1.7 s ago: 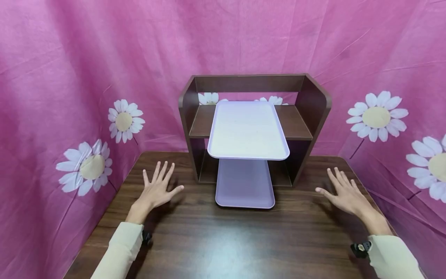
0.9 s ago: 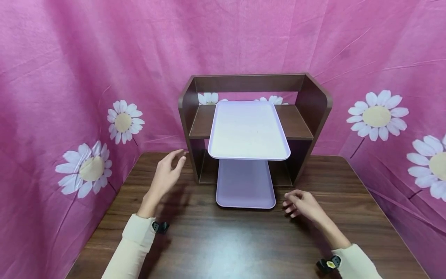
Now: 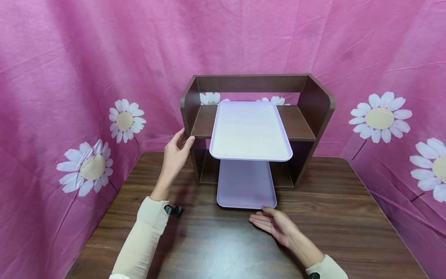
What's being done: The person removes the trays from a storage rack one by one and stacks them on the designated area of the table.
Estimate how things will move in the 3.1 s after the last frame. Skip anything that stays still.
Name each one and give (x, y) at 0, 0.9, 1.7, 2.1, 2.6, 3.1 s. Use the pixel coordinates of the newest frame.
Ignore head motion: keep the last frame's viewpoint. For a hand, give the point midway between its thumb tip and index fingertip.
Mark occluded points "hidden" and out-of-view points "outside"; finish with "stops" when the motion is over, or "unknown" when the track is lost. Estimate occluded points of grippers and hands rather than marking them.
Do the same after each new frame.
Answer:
lavender plastic tray: (246, 177) (249, 177) (253, 175) stops
right hand: (265, 213) (263, 203) (275, 201) (279, 200) (285, 197) (291, 191)

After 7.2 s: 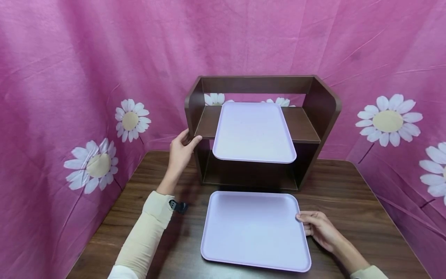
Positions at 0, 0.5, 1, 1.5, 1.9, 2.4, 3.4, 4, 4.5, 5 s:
right hand: (303, 221) (297, 220) (299, 222) (300, 225) (301, 223) (301, 223) (299, 206) (289, 188) (274, 174) (266, 169)

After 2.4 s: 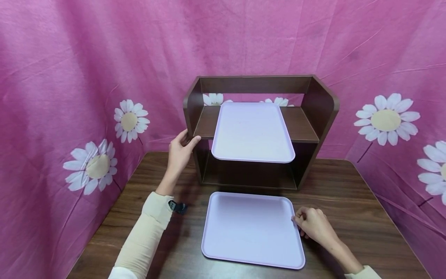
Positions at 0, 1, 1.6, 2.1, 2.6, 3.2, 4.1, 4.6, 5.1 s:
pale lavender plastic tray: (252, 130) (252, 130) (252, 130) (252, 130) (252, 130) (253, 129) (261, 129) stops
right hand: (301, 222) (298, 205) (288, 187) (273, 174) (264, 168) (265, 153) (279, 150) stops

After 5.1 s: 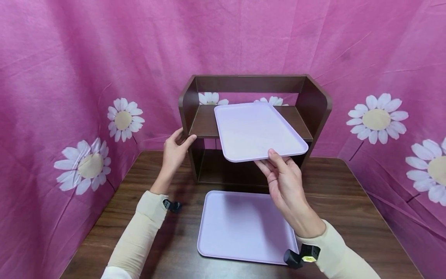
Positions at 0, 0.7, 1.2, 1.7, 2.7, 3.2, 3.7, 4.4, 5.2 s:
pale lavender plastic tray: (256, 129) (256, 127) (256, 127) (257, 128) (257, 132) (255, 136) (256, 141) (259, 148) (261, 163)
right hand: (276, 148) (283, 148) (288, 148) (293, 147) (309, 148) (316, 149) unknown

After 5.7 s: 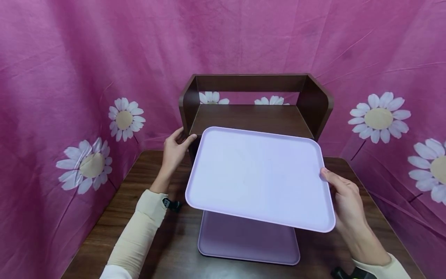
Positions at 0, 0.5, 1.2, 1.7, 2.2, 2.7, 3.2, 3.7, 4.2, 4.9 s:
pale lavender plastic tray: (261, 175) (259, 185) (258, 197) (257, 204) (258, 210) (258, 216) (256, 220) (255, 223) (253, 224) (251, 224)
right hand: (327, 172) (323, 181) (319, 192) (316, 199) (314, 205) (313, 210) (309, 214) (305, 216) (302, 218) (298, 218)

